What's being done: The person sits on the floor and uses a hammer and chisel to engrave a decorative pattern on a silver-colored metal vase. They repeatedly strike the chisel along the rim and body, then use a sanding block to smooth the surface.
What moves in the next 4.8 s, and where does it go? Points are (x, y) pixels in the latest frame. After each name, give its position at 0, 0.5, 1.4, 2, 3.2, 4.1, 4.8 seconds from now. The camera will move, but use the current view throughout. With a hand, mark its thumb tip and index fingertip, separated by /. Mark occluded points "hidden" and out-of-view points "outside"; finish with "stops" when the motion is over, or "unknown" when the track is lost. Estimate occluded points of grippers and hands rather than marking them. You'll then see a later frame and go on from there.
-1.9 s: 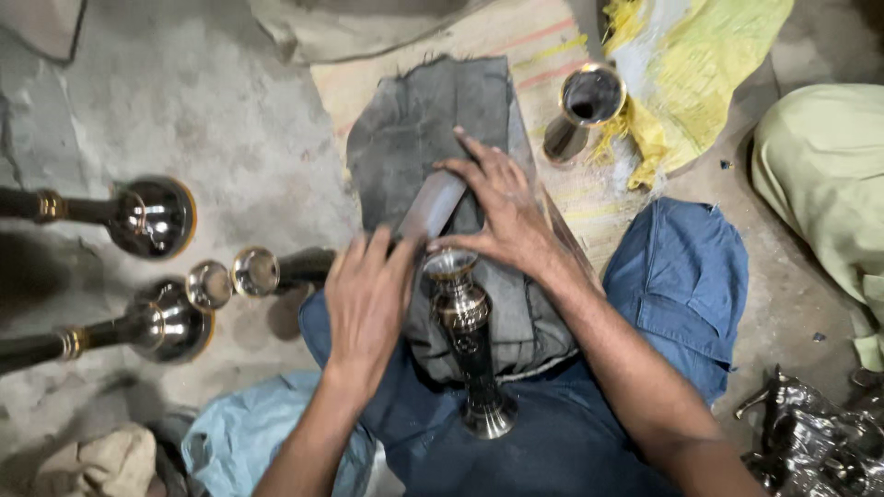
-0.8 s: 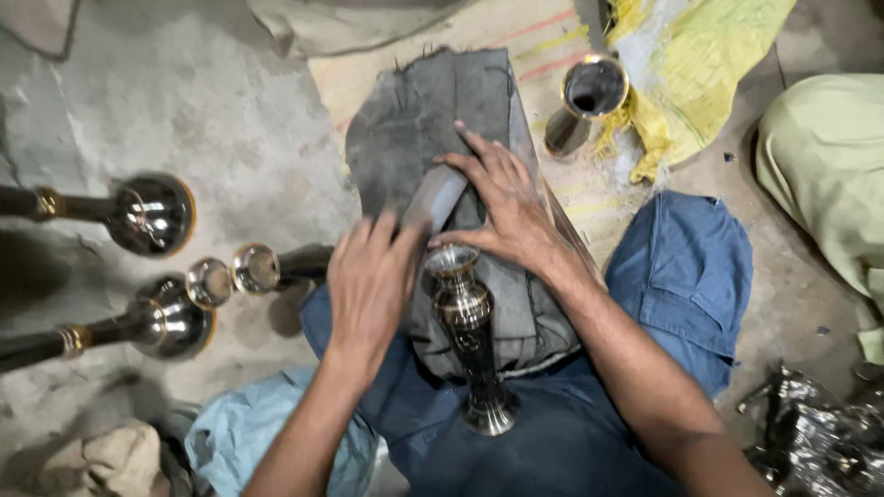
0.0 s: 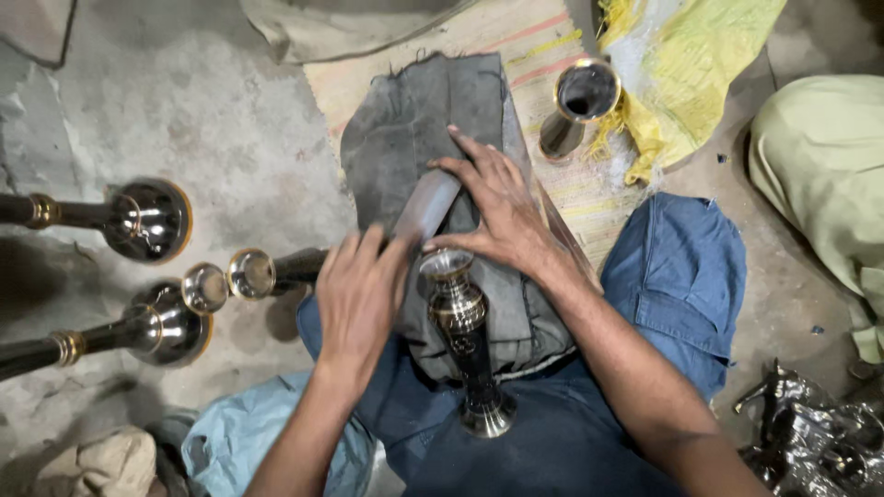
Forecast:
left hand: (411, 244)/(414, 218) (410, 247)/(414, 221) (416, 233)/(418, 212) (413, 242)/(417, 215) (431, 219)/(434, 187) (430, 290)/(426, 270) (430, 287)/(434, 269)
right hand: (427, 249)/(434, 160) (428, 248)/(435, 159) (431, 245)/(435, 158) (428, 248)/(437, 159) (444, 232)/(461, 124) (448, 271)/(436, 261) (449, 272)/(438, 261)

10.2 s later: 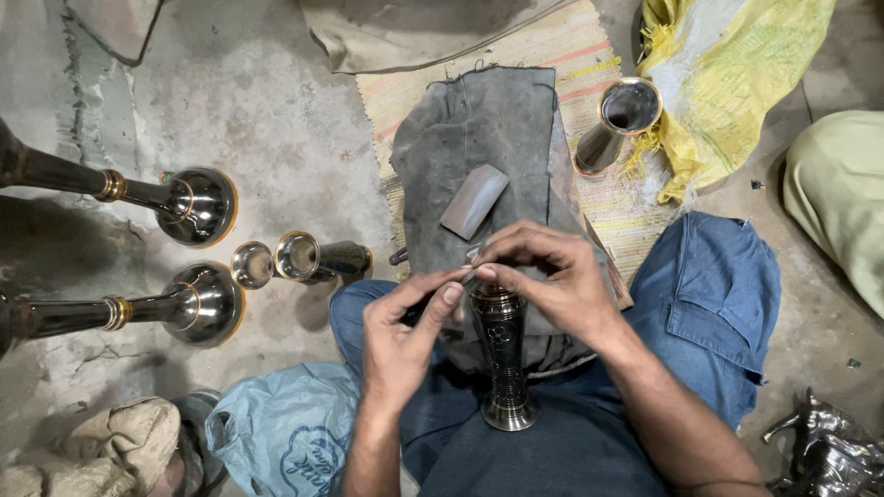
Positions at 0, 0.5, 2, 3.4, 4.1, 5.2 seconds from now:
grey sanding block: (474, 200) (468, 202) (454, 212) (459, 212) (462, 209) (465, 204)
left hand: (455, 292)/(458, 269) (448, 234)/(450, 211) (432, 260)/(446, 225) (441, 250)/(452, 219) (441, 253)/(452, 221) (447, 242)/(457, 210)
right hand: (493, 272)/(487, 257) (473, 214)/(476, 156) (450, 257)/(460, 172) (456, 256)/(466, 171) stops

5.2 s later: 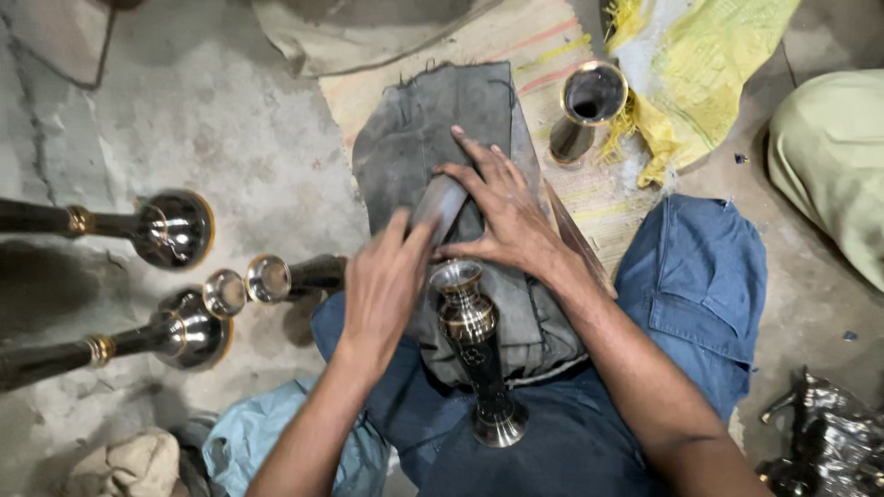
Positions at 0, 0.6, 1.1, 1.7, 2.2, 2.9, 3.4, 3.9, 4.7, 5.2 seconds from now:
engraved metal vase: (477, 353) (477, 353) (477, 353) (477, 353) (477, 353) (477, 353) (477, 353) (477, 353) (464, 270) (457, 264)
left hand: (424, 247)/(430, 214) (424, 255)/(430, 220) (431, 225)/(437, 195) (422, 241)/(426, 209) (416, 242)/(429, 207) (419, 249)/(425, 221) (434, 210)/(442, 183) (454, 225)/(404, 206) (412, 262)/(399, 237) (377, 325)/(371, 316)
right hand: (437, 257)/(439, 170) (436, 260)/(439, 170) (442, 255)/(441, 167) (436, 258)/(439, 167) (436, 259)/(438, 169) (436, 261)/(436, 172) (438, 256)/(444, 151) (494, 336)/(513, 251) (447, 252)/(485, 153) (483, 369)/(488, 322)

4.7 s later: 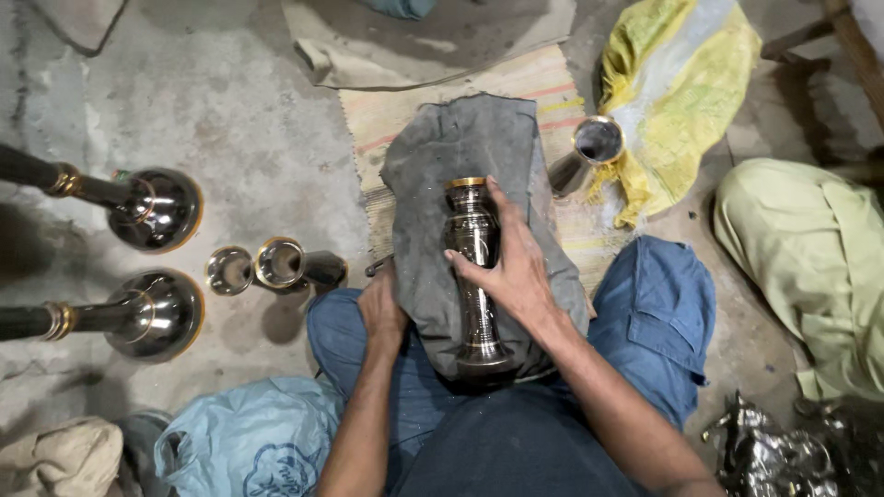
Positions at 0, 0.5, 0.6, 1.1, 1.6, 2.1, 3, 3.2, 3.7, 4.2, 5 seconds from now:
small metal chisel: hidden (345, 350) (342, 347) (381, 301) (398, 307) (398, 287) (406, 248) (420, 222) (468, 203) (487, 198) (511, 212)
wooden hammer stick: (586, 255) (586, 255) (586, 255) (586, 255) (586, 255) (586, 255) (586, 255) (568, 264) (598, 247) (581, 224) (585, 225)
left hand: (405, 271)/(396, 247) (364, 328)/(358, 319) (361, 330)/(355, 317) (403, 301)/(403, 294) (426, 310)/(419, 290) (420, 294)/(412, 275) (429, 256)/(418, 238) (438, 234)/(428, 209) (472, 225)/(468, 190) (481, 226)/(483, 191) (501, 234)/(510, 202)
right hand: (451, 261)/(498, 177) (473, 372)/(484, 328) (486, 379)/(483, 352) (500, 360)/(507, 347) (507, 363)/(512, 343) (504, 370)/(509, 351) (550, 299)/(559, 276) (538, 255)/(563, 233) (563, 252)/(571, 239) (566, 263)/(580, 224) (579, 253)/(599, 229)

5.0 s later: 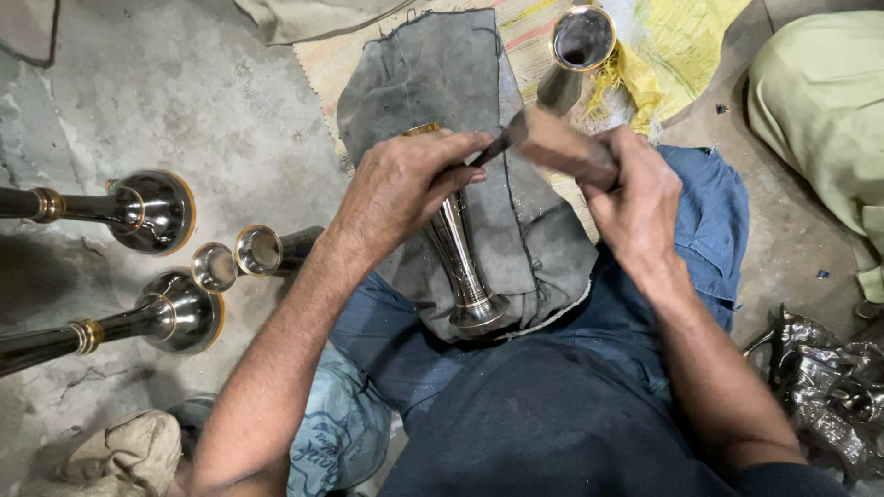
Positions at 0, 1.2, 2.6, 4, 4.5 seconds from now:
small metal chisel: (488, 152) hidden (458, 158) (451, 156) hidden
wooden hammer stick: (570, 152) (422, 168) (543, 157) (528, 115) hidden
left hand: (481, 179)/(485, 140) (431, 206)/(414, 206) (461, 182)/(457, 141) (451, 188)/(447, 152) (419, 190)/(397, 169)
right hand: (583, 180)/(601, 149) (474, 123)/(466, 87) (556, 189)/(565, 146) (573, 142)/(585, 98) unknown

